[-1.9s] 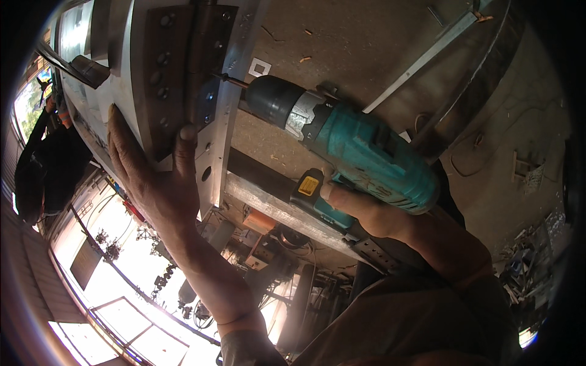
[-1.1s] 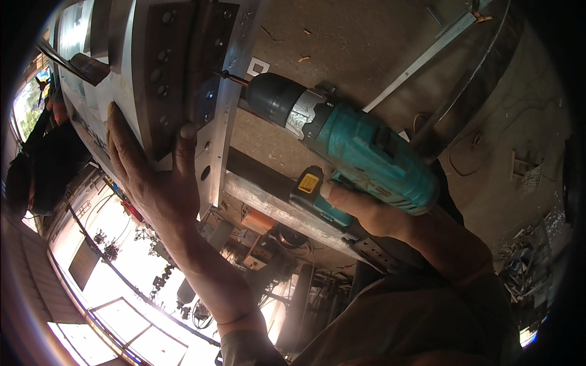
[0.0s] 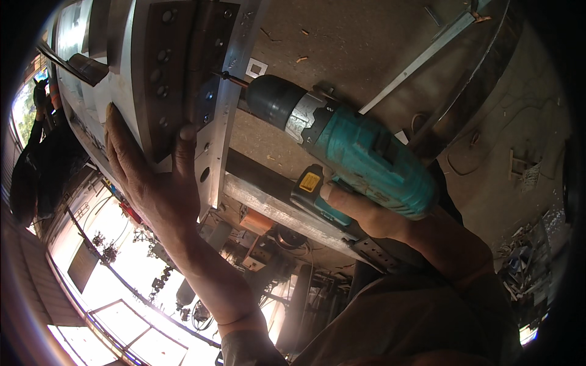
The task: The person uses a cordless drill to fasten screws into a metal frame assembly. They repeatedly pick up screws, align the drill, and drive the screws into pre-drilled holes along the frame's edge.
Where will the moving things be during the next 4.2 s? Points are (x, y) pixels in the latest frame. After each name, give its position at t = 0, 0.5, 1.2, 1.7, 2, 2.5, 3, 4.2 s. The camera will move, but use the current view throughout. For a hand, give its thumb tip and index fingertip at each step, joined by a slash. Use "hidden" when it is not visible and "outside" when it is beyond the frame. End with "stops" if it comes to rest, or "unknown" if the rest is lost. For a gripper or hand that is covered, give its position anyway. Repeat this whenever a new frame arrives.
teal cordless drill: (353, 153) (352, 153) (352, 153) (351, 155) (351, 155) (345, 154) (336, 153) (318, 155)
small metal screw: (222, 74) (222, 75) (221, 75) (221, 75) (221, 75) (220, 75) (216, 74) (207, 75)
right hand: (327, 194)/(324, 175) (330, 195)/(322, 191) (328, 197)/(325, 189) (326, 198)/(321, 191) (328, 195)/(323, 192) (324, 193)/(321, 174) (317, 193)/(313, 183) (299, 192)/(291, 178)

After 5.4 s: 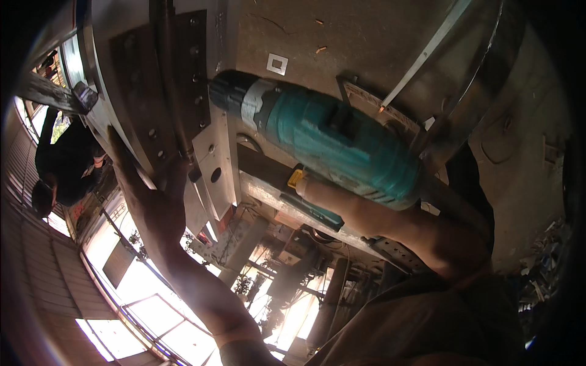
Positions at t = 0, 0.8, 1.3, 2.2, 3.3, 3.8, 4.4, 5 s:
teal cordless drill: (325, 139) (327, 128) (327, 127) (336, 135) (346, 160) (354, 169) (344, 158) (358, 160)
left hand: (177, 155)/(114, 127) (182, 154)/(113, 115) (182, 155)/(109, 115) (179, 155)/(109, 117) (164, 154)/(107, 121) (165, 147)/(102, 117) (166, 138)/(108, 106) (174, 135)/(112, 103)
right hand: (302, 192)/(286, 151) (292, 176)/(294, 142) (292, 166)/(304, 180) (293, 166)/(297, 165) (321, 216)/(311, 184) (322, 219)/(327, 208) (317, 186)/(319, 176) (330, 179)/(329, 168)

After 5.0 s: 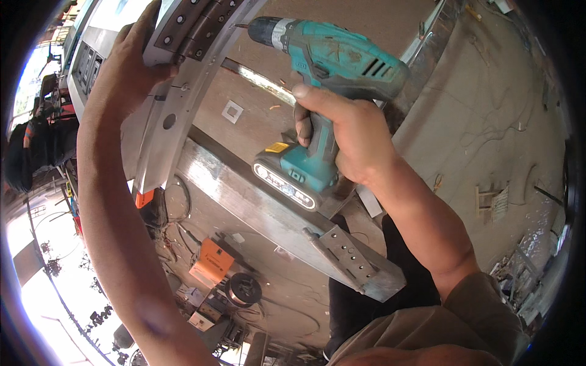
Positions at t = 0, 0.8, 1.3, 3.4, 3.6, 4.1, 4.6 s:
teal cordless drill: (322, 75) (308, 68) (306, 66) (305, 82) (306, 82) (322, 94) (335, 123)
left hand: (162, 66)/(158, 2) (163, 69)/(157, 7) (163, 69)/(156, 6) (155, 68)/(139, 23) (155, 70)/(137, 27) (152, 69)/(132, 30) (152, 65)/(129, 28)
right hand: (299, 85)/(294, 93) (283, 70)/(280, 81) (282, 69)/(279, 79) (276, 93)/(279, 102) (276, 96)/(278, 104) (289, 119)/(287, 123) (306, 160)/(303, 165)

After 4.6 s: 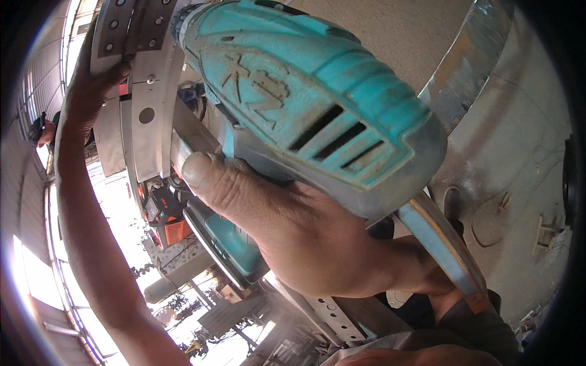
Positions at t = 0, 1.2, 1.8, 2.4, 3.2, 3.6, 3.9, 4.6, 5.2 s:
teal cordless drill: (298, 110) hidden outside outside outside outside outside outside outside
left hand: (127, 64)/(107, 35) (155, 76)/(132, 62) (155, 77)/(129, 65) (156, 83)/(125, 62) stops

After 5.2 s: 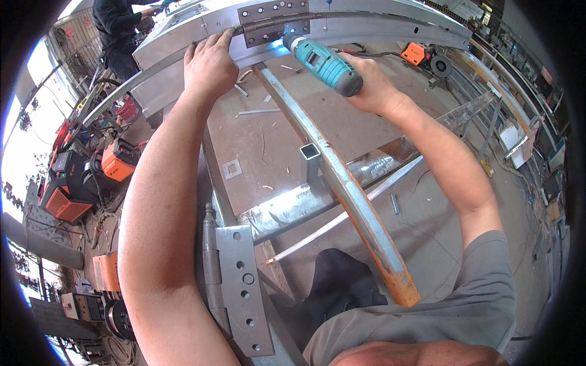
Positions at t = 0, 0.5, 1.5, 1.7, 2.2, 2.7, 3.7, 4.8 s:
right hand: (336, 83)/(337, 70) (335, 84)/(335, 72) (340, 72)/(336, 61) (340, 72)/(335, 61) (335, 73)/(323, 36) (338, 72)/(333, 46) (341, 73)/(338, 57) (338, 74)/(337, 60)

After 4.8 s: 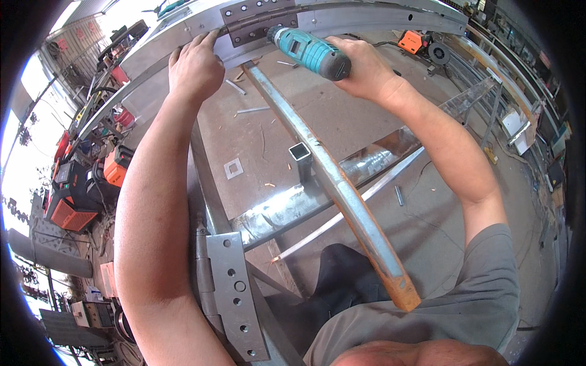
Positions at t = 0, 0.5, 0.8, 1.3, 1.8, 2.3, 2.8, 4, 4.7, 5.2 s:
teal cordless drill: (309, 52) (311, 50) (311, 51) (312, 51) (318, 54) (333, 79) (329, 95) (503, 113) (513, 99) (427, 63)
right hand: (329, 67)/(327, 53) (325, 67)/(317, 35) (327, 63)/(316, 33) (331, 67)/(328, 53) (339, 72)/(334, 53) (347, 88)/(344, 59) (342, 105)/(342, 72) (496, 116)/(496, 109) (508, 104)/(504, 98) (435, 52)/(420, 75)

